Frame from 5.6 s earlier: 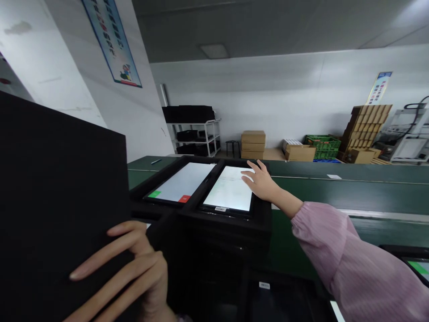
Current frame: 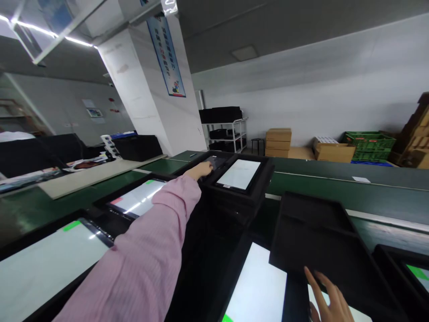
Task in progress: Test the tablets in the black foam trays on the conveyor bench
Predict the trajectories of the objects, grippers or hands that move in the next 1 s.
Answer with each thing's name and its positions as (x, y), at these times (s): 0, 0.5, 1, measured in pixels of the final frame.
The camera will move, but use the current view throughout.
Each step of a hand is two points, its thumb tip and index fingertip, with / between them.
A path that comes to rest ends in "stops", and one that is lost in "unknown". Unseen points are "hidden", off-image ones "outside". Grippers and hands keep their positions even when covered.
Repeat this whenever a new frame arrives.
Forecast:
left hand: (219, 158)/(216, 156) (234, 245)/(237, 237) (226, 275)/(230, 264)

